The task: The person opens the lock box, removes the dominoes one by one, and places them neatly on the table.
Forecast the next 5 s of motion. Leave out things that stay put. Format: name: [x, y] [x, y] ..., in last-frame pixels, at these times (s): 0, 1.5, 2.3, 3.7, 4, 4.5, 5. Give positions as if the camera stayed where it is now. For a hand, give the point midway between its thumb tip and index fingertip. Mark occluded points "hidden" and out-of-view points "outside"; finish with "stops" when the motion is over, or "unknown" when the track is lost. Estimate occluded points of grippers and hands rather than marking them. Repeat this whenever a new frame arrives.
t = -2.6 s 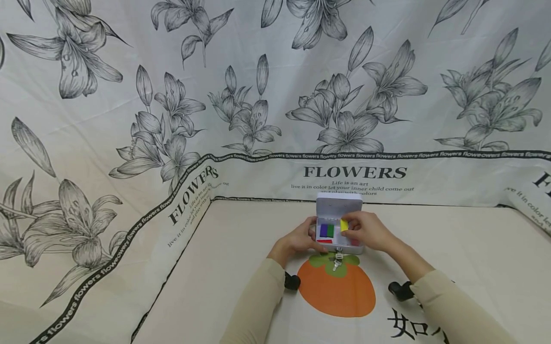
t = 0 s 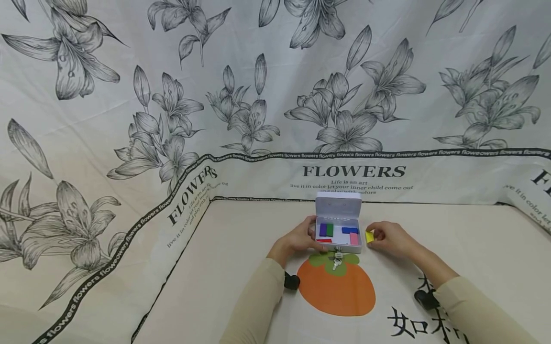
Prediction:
right hand: [374, 238] [381, 239] [370, 234] [339, 232] stops

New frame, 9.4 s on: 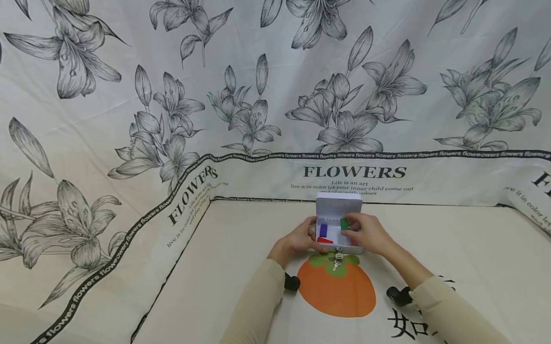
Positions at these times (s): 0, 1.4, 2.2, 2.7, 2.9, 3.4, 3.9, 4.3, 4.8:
green domino: [344, 225] [372, 230] [381, 235] [380, 236] stops
right hand: [350, 226] [378, 232] [386, 237] [385, 239] [385, 240] [384, 240] [384, 239] [388, 240] [391, 241]

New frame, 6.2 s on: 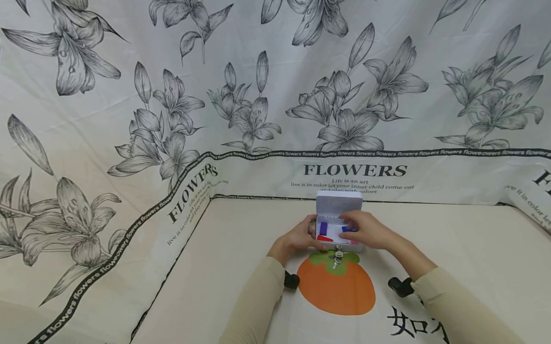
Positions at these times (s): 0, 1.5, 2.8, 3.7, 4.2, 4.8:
right hand: [347, 228] [332, 231] [336, 230] [329, 235] stops

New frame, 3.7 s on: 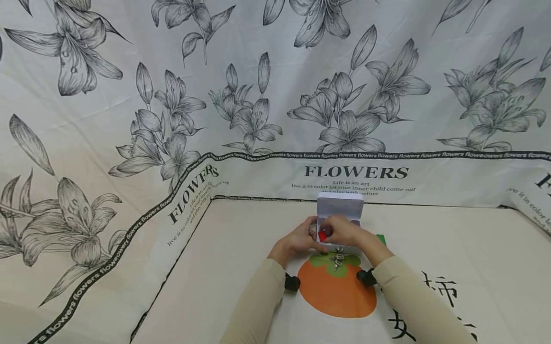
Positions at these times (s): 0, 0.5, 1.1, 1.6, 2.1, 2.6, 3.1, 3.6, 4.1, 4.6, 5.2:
red domino: [322, 236] [322, 234] [324, 231] [328, 227] [337, 226] [350, 230] [357, 232] [369, 234] [383, 235] [391, 237] [392, 238]
right hand: [330, 237] [328, 236] [330, 232] [335, 230] [343, 229] [355, 232] [360, 235] [374, 237] [387, 239] [396, 240] [397, 240]

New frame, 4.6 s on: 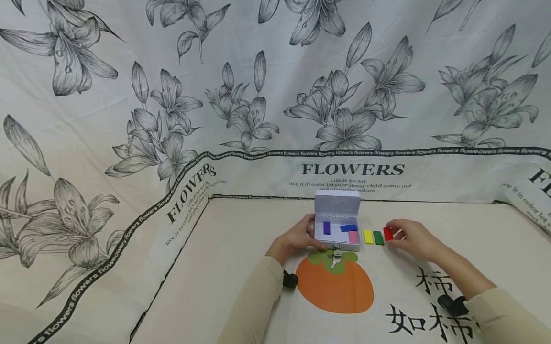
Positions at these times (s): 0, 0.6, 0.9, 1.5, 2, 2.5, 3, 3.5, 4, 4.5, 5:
right hand: [392, 237] [393, 237] [394, 237] [394, 238] [396, 238] [398, 237] [378, 235] [351, 233] [339, 230] [333, 229] [329, 232]

